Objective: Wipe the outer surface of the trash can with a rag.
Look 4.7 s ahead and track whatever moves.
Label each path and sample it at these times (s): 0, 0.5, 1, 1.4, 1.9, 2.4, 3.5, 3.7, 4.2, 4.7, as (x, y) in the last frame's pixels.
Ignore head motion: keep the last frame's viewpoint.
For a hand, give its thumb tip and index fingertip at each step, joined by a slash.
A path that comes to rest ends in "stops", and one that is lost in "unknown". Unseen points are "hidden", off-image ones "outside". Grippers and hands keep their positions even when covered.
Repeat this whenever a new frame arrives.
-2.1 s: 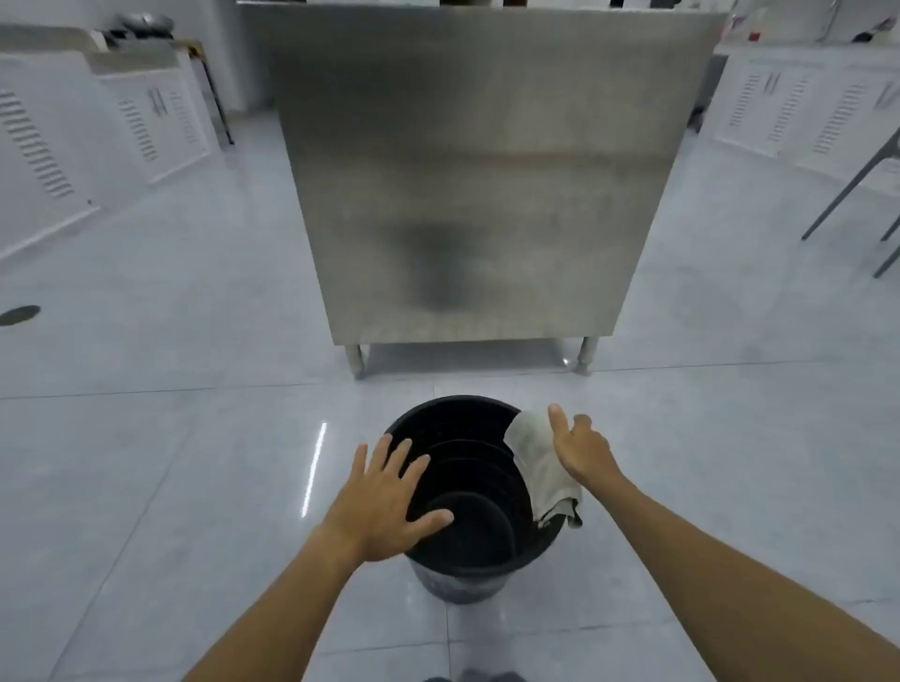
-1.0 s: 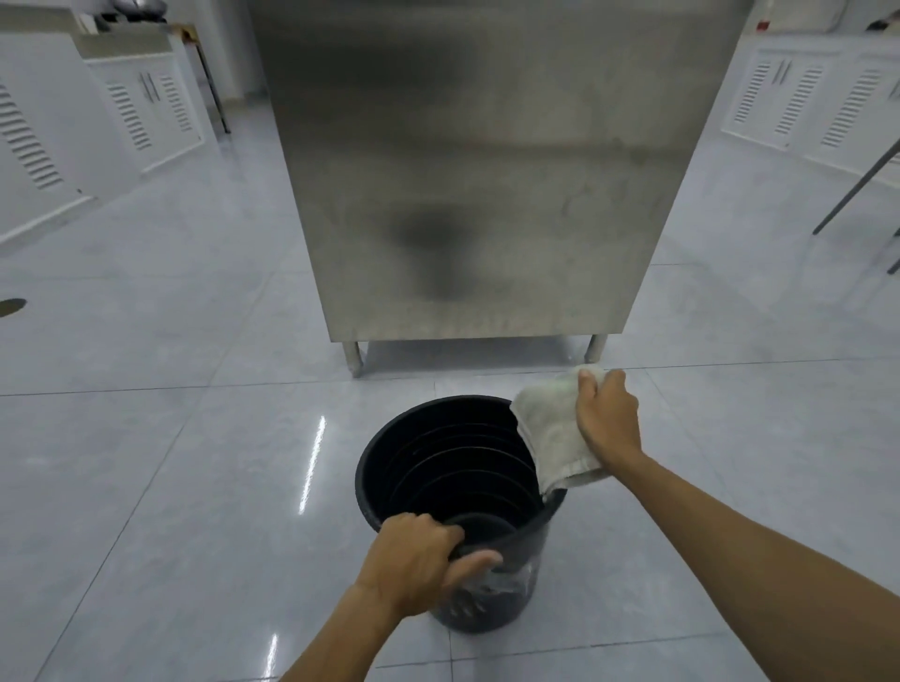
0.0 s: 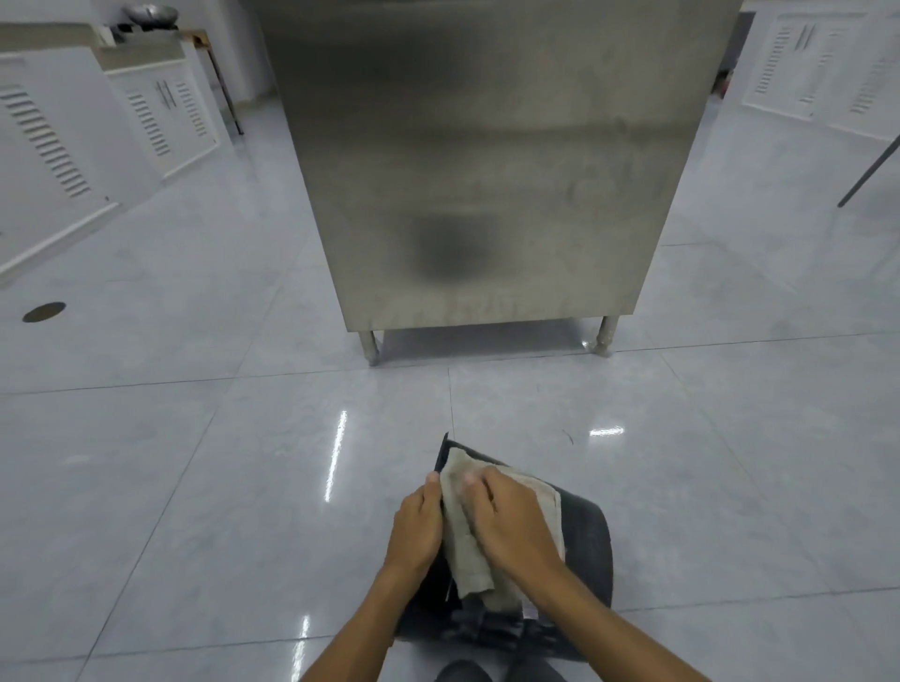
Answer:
black plastic trash can: (506, 560) (506, 545) (500, 545) (505, 538) (501, 546) (505, 548) (506, 545) (508, 549) (509, 543) (500, 536)
light gray rag: (499, 527) (503, 509) (535, 479) (506, 545) (509, 480) (511, 504) (553, 494) (554, 493) (543, 472) (529, 468)
left hand: (433, 470)/(460, 507) (423, 469)/(456, 501) (422, 486)/(451, 519) (425, 461)/(456, 495) (419, 482)/(453, 506) (426, 482)/(456, 515) (480, 509)/(450, 453) (477, 586)/(472, 468) (483, 612)/(472, 479) (460, 597)/(456, 459)
right hand: (470, 476)/(466, 498) (447, 493)/(457, 458) (490, 445)/(487, 466) (447, 581)/(455, 519) (456, 449)/(456, 440) (455, 490)/(463, 461) (505, 453)/(507, 448) (501, 453)/(506, 444) (489, 442)/(485, 455) (481, 436)/(481, 453)

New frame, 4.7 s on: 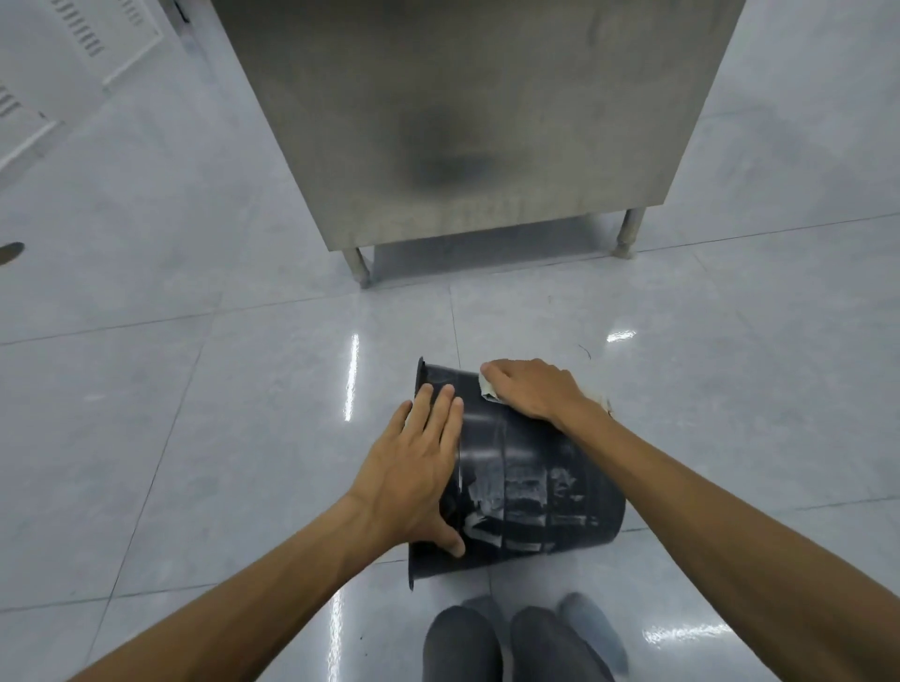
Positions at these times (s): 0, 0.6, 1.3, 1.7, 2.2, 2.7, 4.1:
black plastic trash can: (515, 475) (507, 457) (502, 438) (500, 422) (497, 428) (499, 438) (495, 425)
light gray rag: (546, 394) (531, 440) (523, 382) (520, 425) (515, 393) (513, 380) (516, 438)
left hand: (472, 544)/(459, 394) (463, 508)/(464, 370) (460, 500)/(432, 370) (447, 477)/(430, 349) (441, 489)/(427, 360) (443, 504)/(427, 375) (444, 478)/(431, 349)
right hand: (488, 362)/(489, 380) (473, 436)/(476, 395) (450, 364)/(468, 340) (457, 471)/(460, 415) (453, 394)/(458, 356) (450, 354)/(453, 333) (456, 469)/(461, 413)

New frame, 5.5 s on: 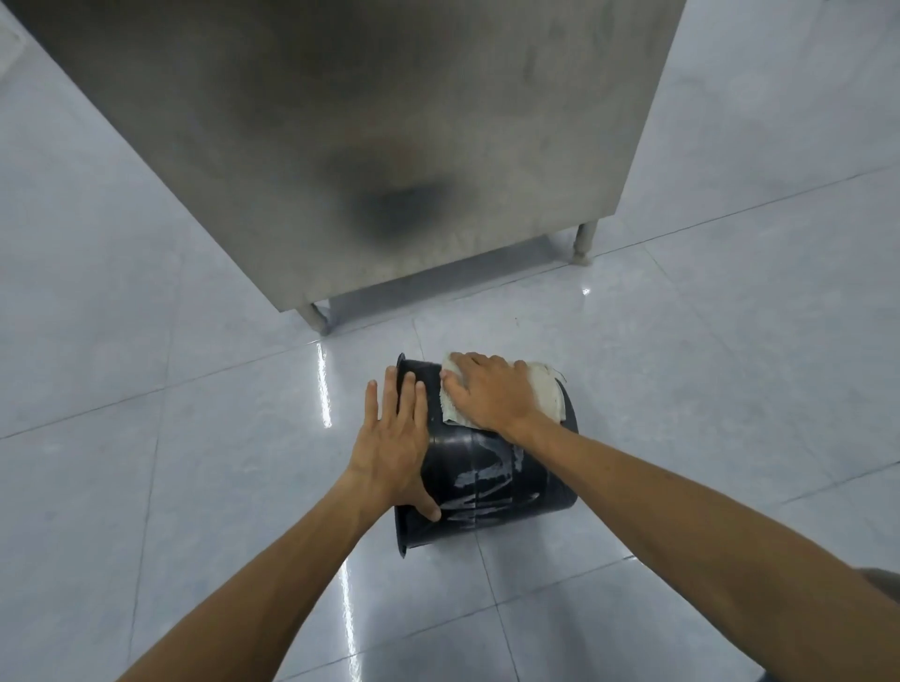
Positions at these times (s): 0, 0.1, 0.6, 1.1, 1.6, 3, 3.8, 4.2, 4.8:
black plastic trash can: (484, 450) (483, 452) (479, 446) (480, 433) (481, 422) (480, 408) (475, 414) stops
light gray rag: (506, 394) (506, 393) (504, 388) (505, 432) (505, 371) (487, 406) (505, 363) (512, 372) (504, 364)
left hand: (447, 507)/(419, 382) (448, 504)/(419, 380) (438, 488)/(419, 363) (433, 456)/(426, 350) (443, 464)/(424, 348) (439, 446)/(423, 335) stops
right hand: (446, 371)/(455, 356) (446, 369)/(456, 356) (445, 368)/(454, 349) (454, 426)/(464, 383) (448, 345)/(452, 326) (436, 413)/(441, 373) (456, 337)/(462, 326) (460, 345)/(471, 332) (454, 331)/(458, 324)

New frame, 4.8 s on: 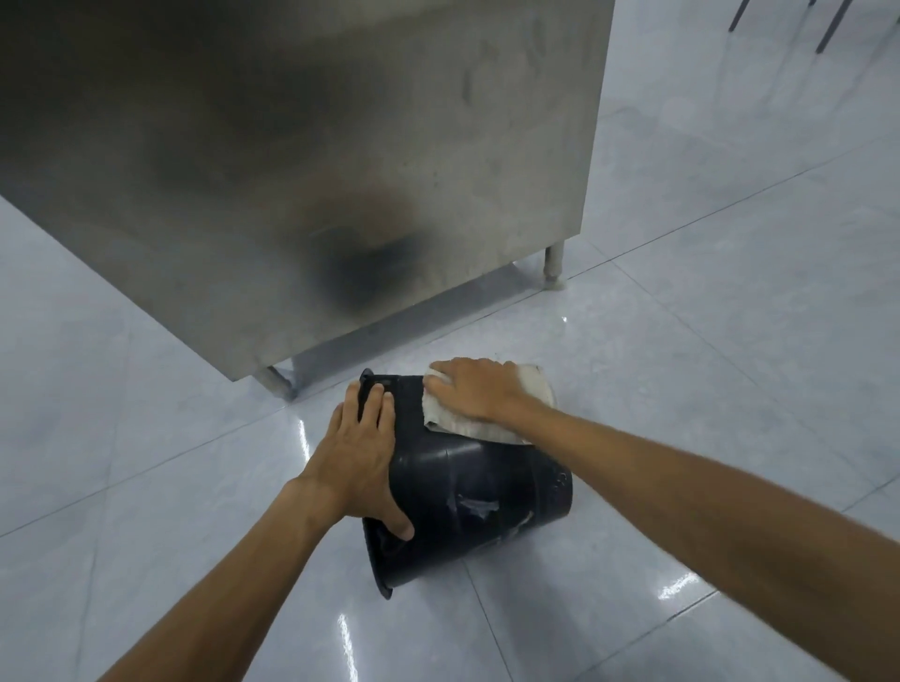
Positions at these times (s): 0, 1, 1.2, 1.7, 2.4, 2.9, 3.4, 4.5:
light gray rag: (489, 405) (473, 407) (488, 468) (484, 436) (503, 452) (474, 412) (499, 490) (484, 406)
left hand: (421, 523)/(394, 387) (426, 517)/(394, 385) (425, 512)/(390, 381) (431, 516)/(392, 384) (431, 521)/(387, 392) (439, 538)/(395, 404) (427, 524)/(388, 395) (440, 532)/(393, 401)
right hand: (427, 375)/(431, 367) (409, 388)/(421, 367) (428, 518)/(436, 450) (423, 451)/(430, 403) (444, 477)/(450, 423) (410, 383)/(413, 375) (452, 546)/(448, 489) (406, 382)/(428, 367)

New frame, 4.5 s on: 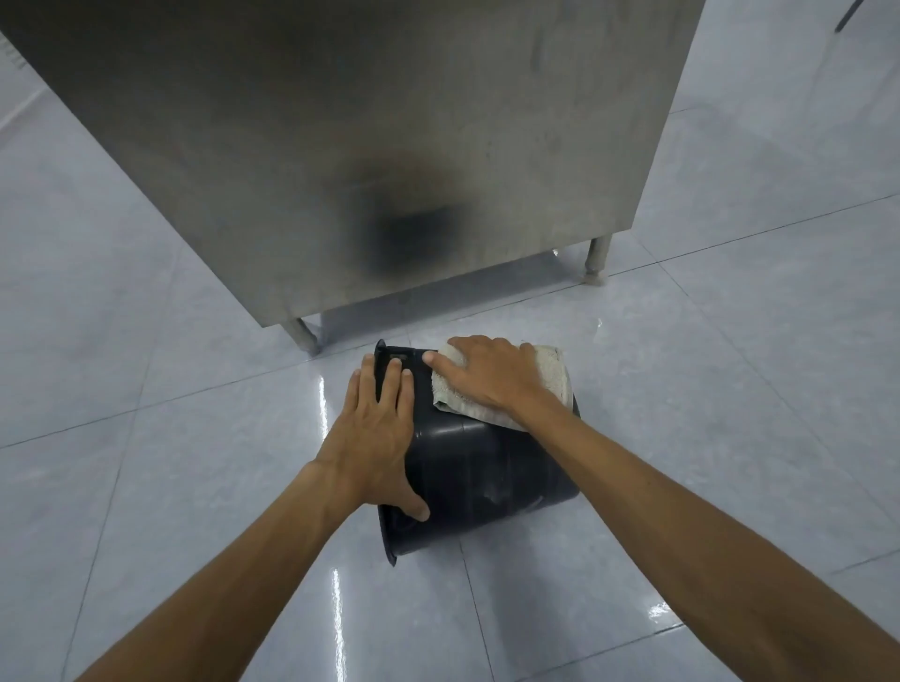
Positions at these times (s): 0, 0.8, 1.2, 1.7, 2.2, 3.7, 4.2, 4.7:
black plastic trash can: (475, 444) (470, 455) (464, 470) (459, 478) (454, 460) (450, 434) (449, 438) (447, 448)
light gray rag: (502, 388) (492, 390) (475, 392) (468, 393) (497, 427) (502, 452) (497, 397) (490, 407)
left hand: (439, 502)/(412, 367) (444, 533)/(409, 398) (443, 546)/(404, 415) (420, 570)/(407, 423) (412, 533)/(411, 384) (413, 494)/(414, 367) (429, 506)/(410, 403) (400, 526)/(395, 414)
right hand: (428, 351)/(452, 340) (422, 345)/(447, 345) (412, 355)/(440, 364) (410, 364)/(436, 373) (433, 413)/(450, 375) (445, 480)/(456, 427) (435, 368)/(440, 344) (433, 373)/(437, 351)

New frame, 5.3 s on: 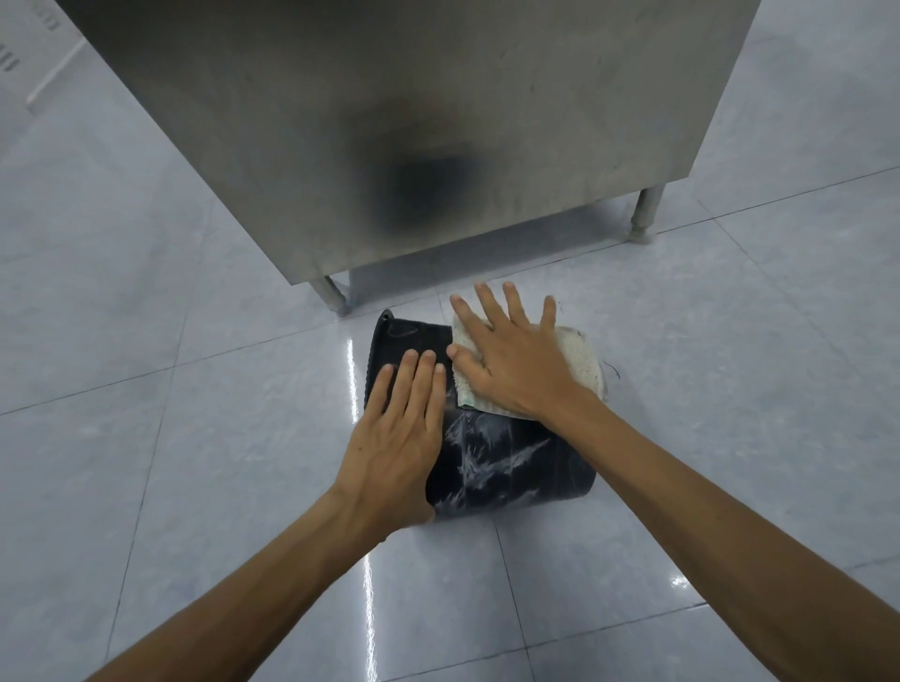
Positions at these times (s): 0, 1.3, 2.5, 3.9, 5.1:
black plastic trash can: (478, 419) (491, 468) (490, 453) (486, 452) (483, 440)
light gray rag: (529, 371) (543, 424) (528, 417) (529, 419) (518, 400)
left hand: (448, 493)/(437, 360) (456, 513)/(451, 377) (433, 530)/(409, 365) (431, 536)/(407, 376) (441, 514)/(408, 356)
right hand: (452, 346)/(459, 299) (471, 434)/(483, 370) (459, 410)/(466, 368) (447, 395)/(457, 367) (440, 358)/(454, 336)

